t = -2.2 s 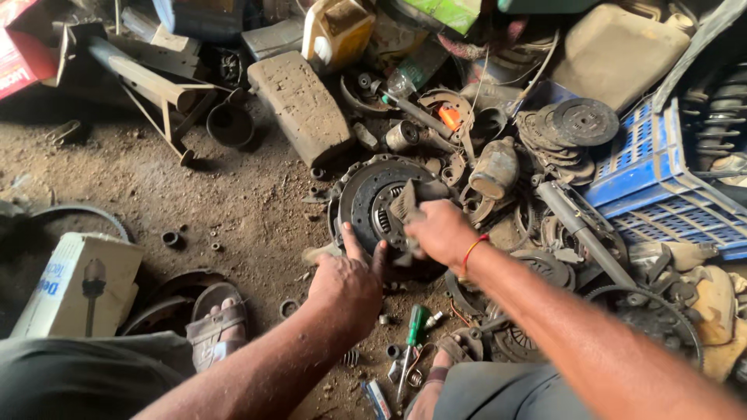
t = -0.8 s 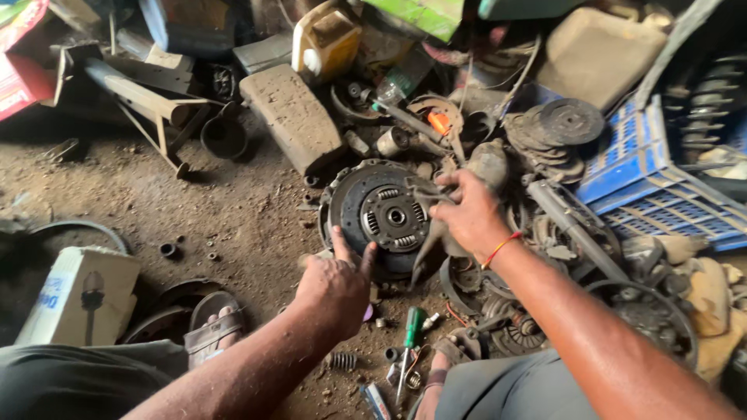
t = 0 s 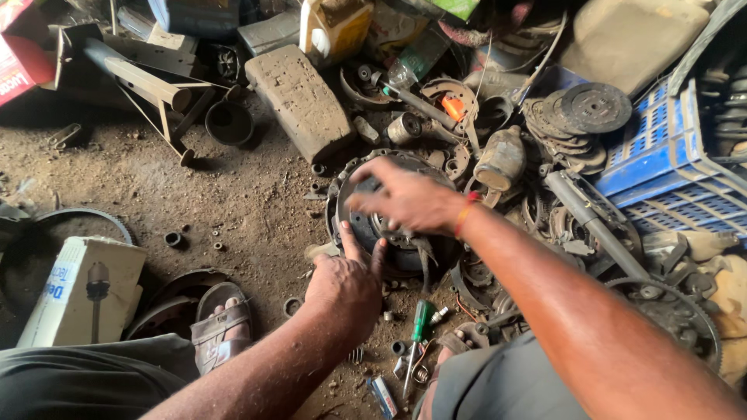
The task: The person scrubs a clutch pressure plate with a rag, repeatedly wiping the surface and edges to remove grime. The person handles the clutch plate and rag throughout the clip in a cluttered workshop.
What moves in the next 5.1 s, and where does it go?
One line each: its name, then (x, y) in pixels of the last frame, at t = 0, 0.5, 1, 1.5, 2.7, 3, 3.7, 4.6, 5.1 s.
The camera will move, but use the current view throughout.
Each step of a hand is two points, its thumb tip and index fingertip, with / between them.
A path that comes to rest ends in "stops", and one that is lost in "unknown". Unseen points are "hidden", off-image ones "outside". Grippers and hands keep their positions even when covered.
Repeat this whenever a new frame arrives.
dirty brown rag: (414, 239) (404, 228) (408, 228) (400, 226) (407, 214) (399, 204) (433, 169) (421, 220) (436, 161)
left hand: (367, 293)/(376, 238) (365, 290)/(377, 235) (359, 290)/(375, 240) (357, 288)/(376, 233) (359, 288)/(379, 232) (355, 283)/(379, 233) (354, 281)/(380, 235) (353, 277)/(378, 235) (358, 276)/(383, 235)
right hand: (351, 208)/(358, 181) (434, 116)/(403, 154) (374, 162)/(373, 187) (396, 231)/(401, 211) (401, 220)/(403, 211) (404, 218)/(404, 214) (407, 196)/(408, 198) (431, 222)/(420, 223) (411, 193)/(406, 188)

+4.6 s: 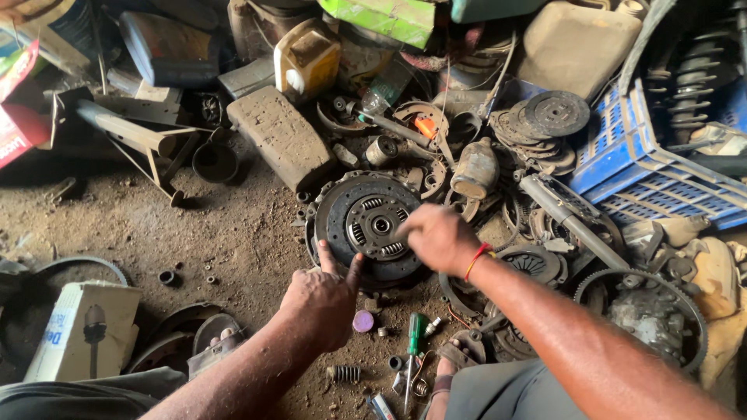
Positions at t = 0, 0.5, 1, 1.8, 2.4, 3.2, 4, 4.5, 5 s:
dirty brown rag: (403, 232) (411, 176) (402, 218) (411, 176) (379, 188) (364, 217) (372, 217) (362, 222) (401, 214)
right hand: (412, 233)/(402, 235) (390, 208)/(386, 203) (409, 236)/(396, 228) (393, 210)/(385, 201) (376, 188)/(364, 176) (370, 230)/(367, 227) (381, 232)/(370, 226) (381, 227)/(368, 217) (382, 256)/(374, 250)

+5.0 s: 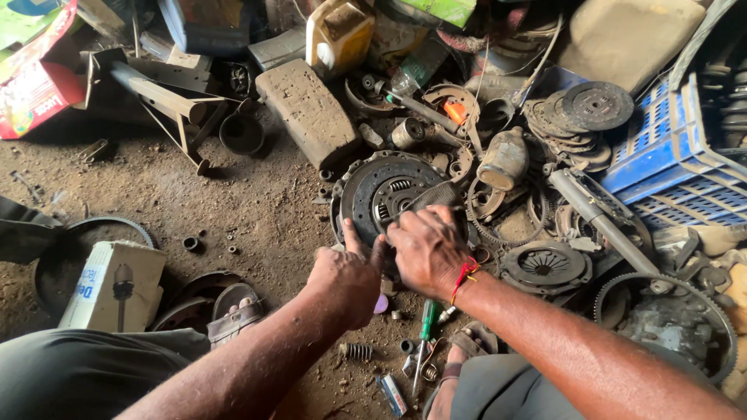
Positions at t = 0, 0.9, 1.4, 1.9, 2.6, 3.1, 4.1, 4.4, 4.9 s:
dirty brown rag: (426, 201) (425, 208) (436, 206) (408, 218) (446, 197) (406, 224) (411, 219) (447, 206) (438, 227)
right hand: (403, 242)/(395, 235) (429, 226)/(412, 217) (423, 249)/(402, 235) (401, 217)/(405, 209) (400, 233)/(398, 235) (407, 224)/(405, 223) (416, 223)/(409, 227) (444, 208)/(441, 209) (433, 228)/(425, 228)

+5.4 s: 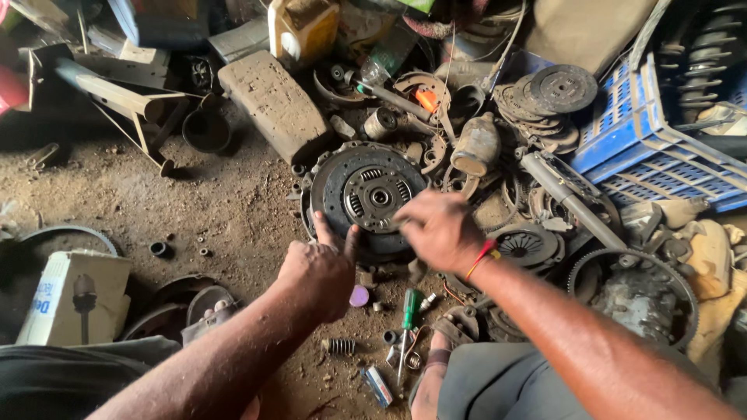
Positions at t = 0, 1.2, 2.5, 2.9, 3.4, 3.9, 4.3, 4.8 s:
dirty brown rag: (411, 251) (409, 233) (415, 189) (411, 209) (414, 243) (407, 251) (401, 273) (404, 266)
right hand: (406, 220)/(400, 221) (414, 217)/(408, 216) (410, 191)/(407, 186) (411, 208)/(407, 200) (411, 197)/(409, 194) (400, 221)/(406, 222) (398, 218)/(391, 215) (412, 223)/(409, 224)

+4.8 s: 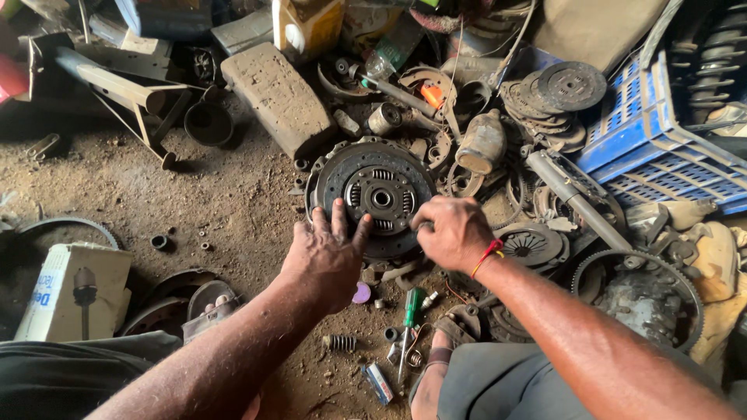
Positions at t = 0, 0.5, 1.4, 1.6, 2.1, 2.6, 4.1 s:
dirty brown rag: (411, 266) (403, 234) (411, 227) (405, 264) (398, 264) hidden (403, 275)
right hand: (421, 223)/(417, 224) (404, 232)/(400, 230) (409, 233)/(408, 225) (408, 238)/(407, 225) (416, 245)/(406, 222) (409, 242)/(396, 227) (420, 207)/(421, 202)

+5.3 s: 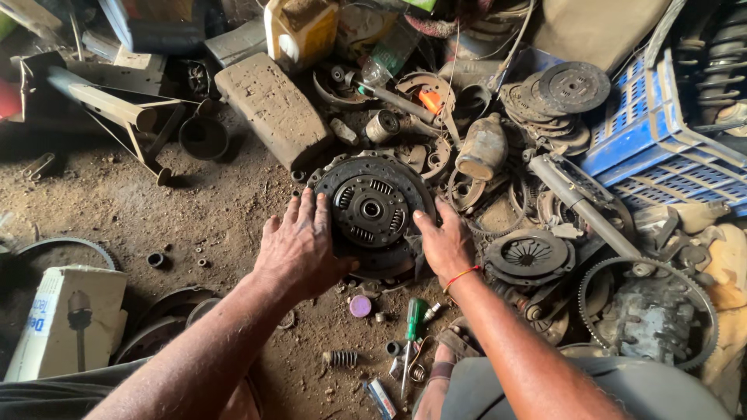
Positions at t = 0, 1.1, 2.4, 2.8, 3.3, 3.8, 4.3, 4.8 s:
black clutch disc with springs: (371, 212) (370, 212) (370, 207) (361, 212) (352, 215) stops
dirty brown rag: (409, 274) (364, 311) (364, 311) (359, 310) (402, 309) (372, 265) (385, 252) (387, 246)
left hand: (353, 267)/(316, 191) (332, 234)/(276, 199) (339, 244)/(305, 193) (324, 245)/(299, 194) (352, 357)/(324, 341) (383, 293)/(363, 282) (381, 280)/(362, 266) (371, 274)/(354, 256)
right hand: (416, 211)/(433, 197) (423, 224)/(415, 233) (399, 361)/(392, 347) (375, 353)/(368, 341) (417, 288)/(427, 278) (386, 267)/(398, 242) (400, 240)/(407, 236) (390, 238)/(411, 231)

